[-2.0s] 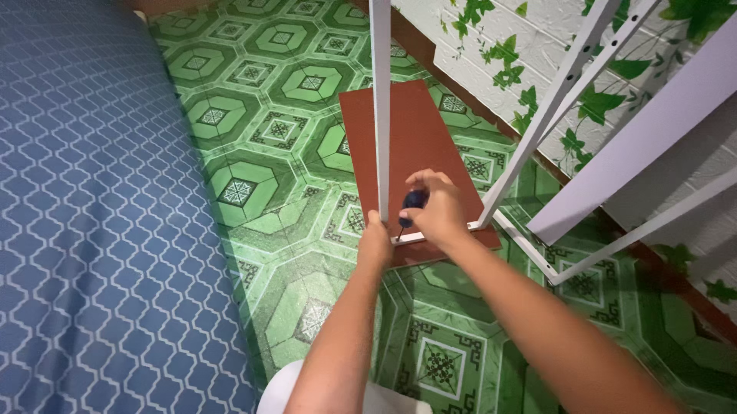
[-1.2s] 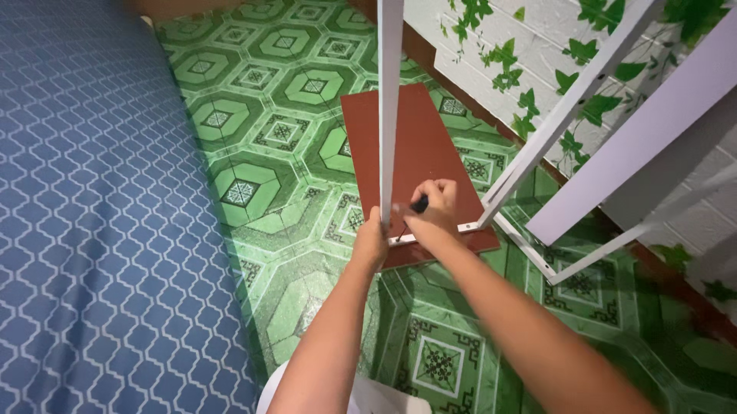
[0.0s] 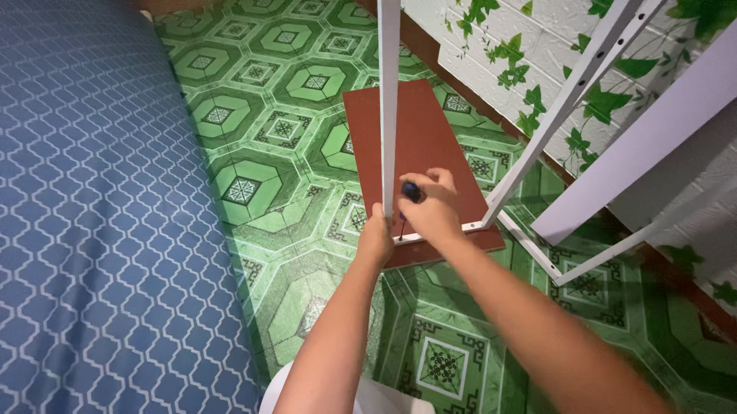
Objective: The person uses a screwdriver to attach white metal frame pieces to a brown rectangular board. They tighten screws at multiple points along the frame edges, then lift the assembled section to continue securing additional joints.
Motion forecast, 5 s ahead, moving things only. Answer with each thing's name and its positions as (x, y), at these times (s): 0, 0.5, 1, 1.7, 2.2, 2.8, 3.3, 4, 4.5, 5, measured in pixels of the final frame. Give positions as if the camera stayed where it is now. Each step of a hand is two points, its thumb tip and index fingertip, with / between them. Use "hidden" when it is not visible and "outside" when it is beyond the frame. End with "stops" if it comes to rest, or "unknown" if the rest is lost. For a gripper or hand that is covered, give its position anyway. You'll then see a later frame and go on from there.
blue-handled screwdriver: (410, 195) (415, 205) (417, 199) (416, 206) (406, 209) (415, 200) (410, 208) (402, 201) (418, 213) (419, 207)
right hand: (405, 200)/(407, 180) (421, 206)/(421, 173) (403, 200)/(417, 181) (426, 203)/(420, 176) (386, 212)/(396, 203) (406, 198)/(418, 183) (409, 215)/(408, 192) (397, 208)/(399, 186) (403, 218)/(420, 196) (427, 207)/(419, 179)

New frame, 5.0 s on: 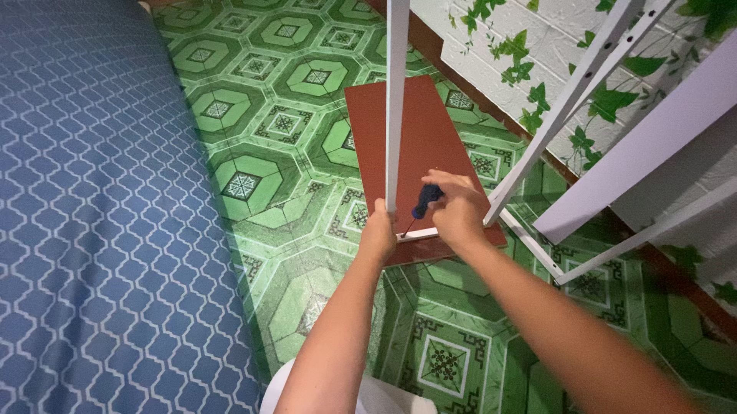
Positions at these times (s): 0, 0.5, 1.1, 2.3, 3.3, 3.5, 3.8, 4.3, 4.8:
left hand: (386, 224)/(386, 210) (385, 221)/(386, 210) (385, 218)/(385, 211) (385, 221)/(385, 210) (384, 223)/(385, 211) (385, 221)/(385, 209) (385, 221)/(385, 211) (388, 229)/(385, 218) (386, 234)/(372, 222)
right hand: (431, 203)/(423, 175) (405, 205)/(418, 177) (407, 199)/(418, 190) (411, 209)/(421, 202) (412, 193)/(425, 171) (404, 192)/(421, 180) (405, 203)/(414, 185) (430, 199)/(417, 191) (431, 205)/(421, 209)

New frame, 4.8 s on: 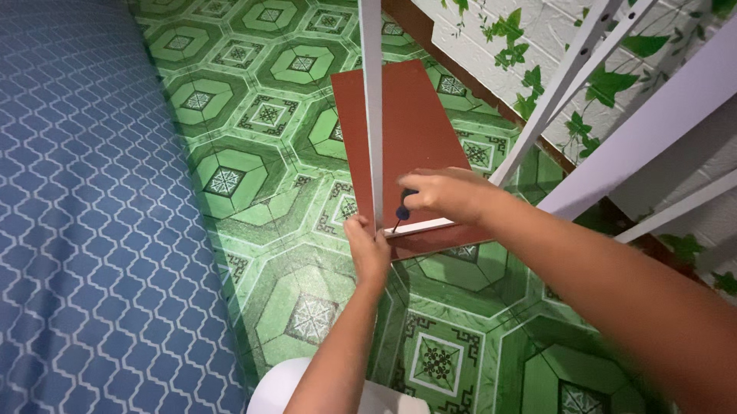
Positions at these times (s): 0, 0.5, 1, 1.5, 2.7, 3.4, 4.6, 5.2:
left hand: (379, 233)/(364, 220) (398, 236)/(395, 225) (395, 226)/(395, 222) (399, 224)/(397, 221) (401, 225)/(396, 221) (400, 225)/(397, 219) (396, 226)/(397, 221) (402, 223)/(398, 216)
right hand: (424, 203)/(414, 208) (400, 204)/(408, 181) (405, 202)/(409, 186) (416, 198)/(400, 183) (406, 203)/(409, 188) (407, 204)/(412, 190) (419, 220)/(409, 209) (401, 205)/(415, 183)

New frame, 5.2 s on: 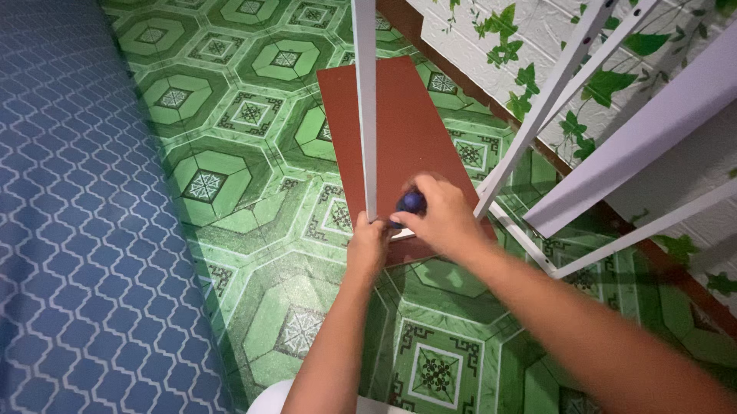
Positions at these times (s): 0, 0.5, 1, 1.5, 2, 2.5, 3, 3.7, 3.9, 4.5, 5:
blue-handled screwdriver: (407, 207) (396, 210) (404, 206) (408, 205) (407, 207) (412, 214) (427, 200) (436, 243) (437, 241) (431, 241) (422, 217)
left hand: (394, 231)/(390, 223) (392, 232)/(389, 229) (388, 231)/(387, 228) (391, 231)/(389, 219) (391, 228)/(388, 222) (387, 234)/(390, 226) (372, 238)/(395, 215) (376, 236)/(388, 227) (383, 235)/(383, 232) (385, 232)/(379, 228) (403, 223)/(399, 218)
right hand: (394, 216)/(410, 192) (395, 224)/(407, 186) (403, 216)/(407, 180) (393, 210)/(415, 181) (391, 217)/(401, 199) (400, 206)/(418, 177) (419, 191)/(437, 162) (437, 259)/(442, 239) (436, 257)/(441, 238) (433, 257)/(438, 238) (418, 236)/(420, 226)

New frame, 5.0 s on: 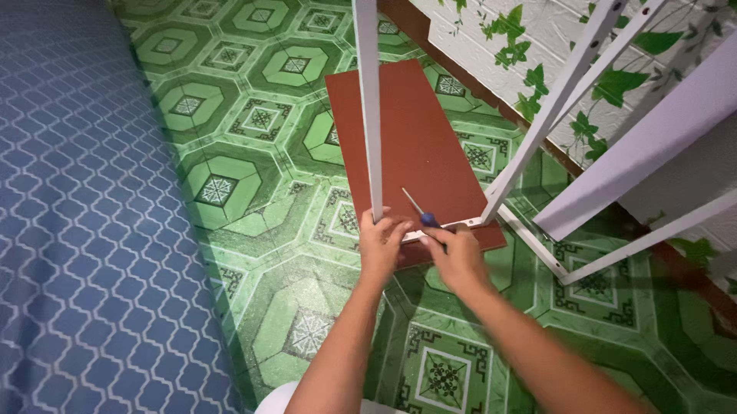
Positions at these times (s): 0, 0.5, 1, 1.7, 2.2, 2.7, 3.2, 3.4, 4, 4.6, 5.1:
blue-handled screwdriver: (427, 219) (441, 217) (529, 254) (561, 241) (536, 226) (531, 229) (543, 236) (553, 205) (534, 168) (530, 172) (504, 191)
white metal frame: (372, 124) (368, 117) (338, 97) (317, 95) (300, 129) (293, 129) (306, 107) (313, 92) (336, 94) (341, 104) (349, 115)
left hand: (408, 225)/(405, 220) (397, 217)/(398, 202) (375, 215)/(389, 190) (531, 191)/(468, 147) (533, 200)/(481, 171) (528, 208)/(479, 174) (507, 195)/(502, 142) (511, 171)/(512, 133) (511, 121)/(536, 134) (510, 169)/(515, 151) (405, 184)/(407, 181)
right hand: (423, 238)/(425, 227) (439, 240)/(444, 231) (530, 282)/(531, 274) (554, 261)/(557, 257) (532, 253)/(527, 238) (525, 252)/(523, 238) (529, 242)/(544, 212) (532, 216)/(560, 175) (513, 169)/(577, 106) (508, 170)/(551, 137) (506, 168)/(535, 143)

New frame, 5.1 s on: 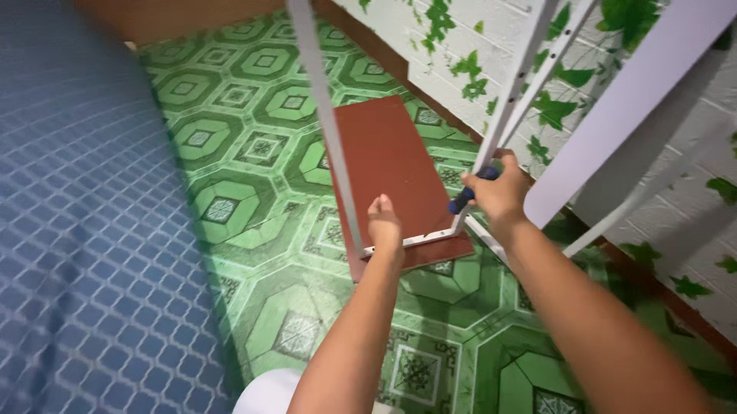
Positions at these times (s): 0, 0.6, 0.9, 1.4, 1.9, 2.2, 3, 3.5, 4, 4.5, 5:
blue-handled screwdriver: (464, 197) (463, 203) (450, 212) (462, 205) (459, 209) (458, 207) (451, 204) (446, 205) (456, 201) (448, 213) (451, 206)
white metal frame: (332, 136) (351, 134) (345, 140) (343, 148) (345, 146) stops
left hand: (385, 195)/(388, 194) (366, 204)/(350, 194) (359, 205)/(359, 201) (360, 211)/(359, 200) stops
right hand: (464, 177)/(486, 156) (462, 182)/(493, 156) (448, 200)/(490, 171) (462, 210)/(467, 186) (460, 210)/(458, 188) (460, 210)/(458, 188) (448, 203)/(460, 185) (436, 194)/(449, 181) (460, 203)/(453, 182) (439, 192)/(456, 181) (452, 205)/(442, 184)

